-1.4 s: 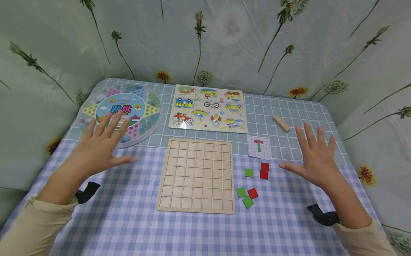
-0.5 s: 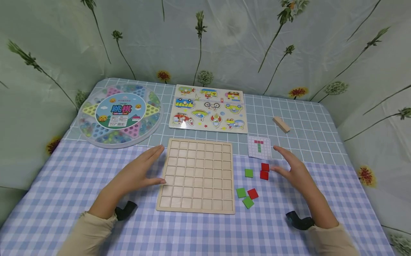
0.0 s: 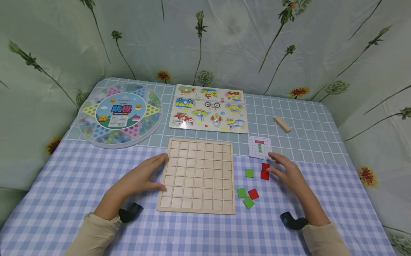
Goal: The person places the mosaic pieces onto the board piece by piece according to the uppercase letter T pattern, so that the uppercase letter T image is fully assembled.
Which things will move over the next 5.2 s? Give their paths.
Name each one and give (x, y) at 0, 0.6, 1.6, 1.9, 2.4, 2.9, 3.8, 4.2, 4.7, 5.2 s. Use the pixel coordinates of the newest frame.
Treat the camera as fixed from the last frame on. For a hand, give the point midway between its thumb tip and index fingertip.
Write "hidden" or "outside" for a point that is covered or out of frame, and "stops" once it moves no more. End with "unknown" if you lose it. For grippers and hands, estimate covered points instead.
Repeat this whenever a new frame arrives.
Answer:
red square mosaic tile: (265, 167) (265, 167) (207, 147) (194, 152) stops
right hand: (267, 163) (266, 167) (206, 149) (190, 153) (189, 155) (212, 151) (257, 166) (260, 171) (262, 177) (264, 179)

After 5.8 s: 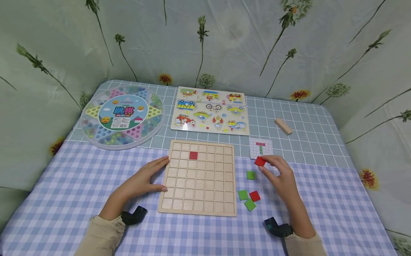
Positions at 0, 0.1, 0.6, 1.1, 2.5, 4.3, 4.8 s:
red square mosaic tile: (260, 161) (253, 156) (210, 149) (203, 156) stops
red square mosaic tile: (255, 196) (255, 196) (255, 196) (255, 196) (255, 196) (256, 188) (233, 159)
right hand: (258, 163) (251, 158) (209, 150) (201, 157) (246, 173) (253, 190) (231, 161)

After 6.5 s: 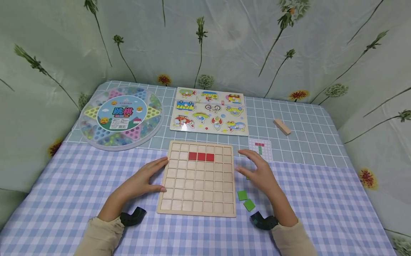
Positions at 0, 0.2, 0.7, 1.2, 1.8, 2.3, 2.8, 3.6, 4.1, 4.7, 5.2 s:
green square mosaic tile: (248, 178) (248, 178) (248, 178) (248, 178) (250, 173) (232, 161) (204, 161) (200, 166) stops
right hand: (235, 161) (244, 165) (247, 173) (247, 176) (247, 174) (229, 163) (201, 162) (197, 168) (219, 165) (240, 180) (237, 193)

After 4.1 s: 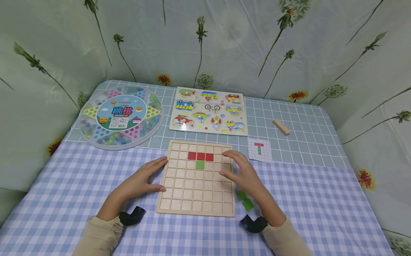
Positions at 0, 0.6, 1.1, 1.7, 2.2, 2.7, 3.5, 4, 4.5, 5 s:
green square mosaic tile: (241, 195) (241, 195) (241, 195) (241, 195) (242, 194) (221, 179) (200, 173) stops
right hand: (219, 165) (239, 180) (237, 193) (238, 197) (238, 196) (217, 182) (197, 176) (197, 176) (220, 176) (247, 188)

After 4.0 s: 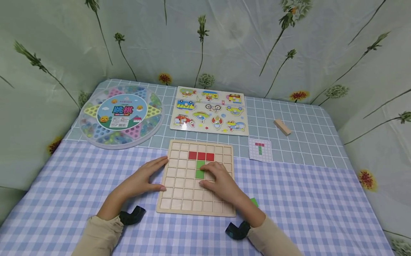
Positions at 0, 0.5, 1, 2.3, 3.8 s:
green square mosaic tile: (254, 202) (254, 202) (254, 202) (252, 203) (201, 183)
right hand: (197, 176) (221, 176) (247, 188) (249, 206) (196, 186)

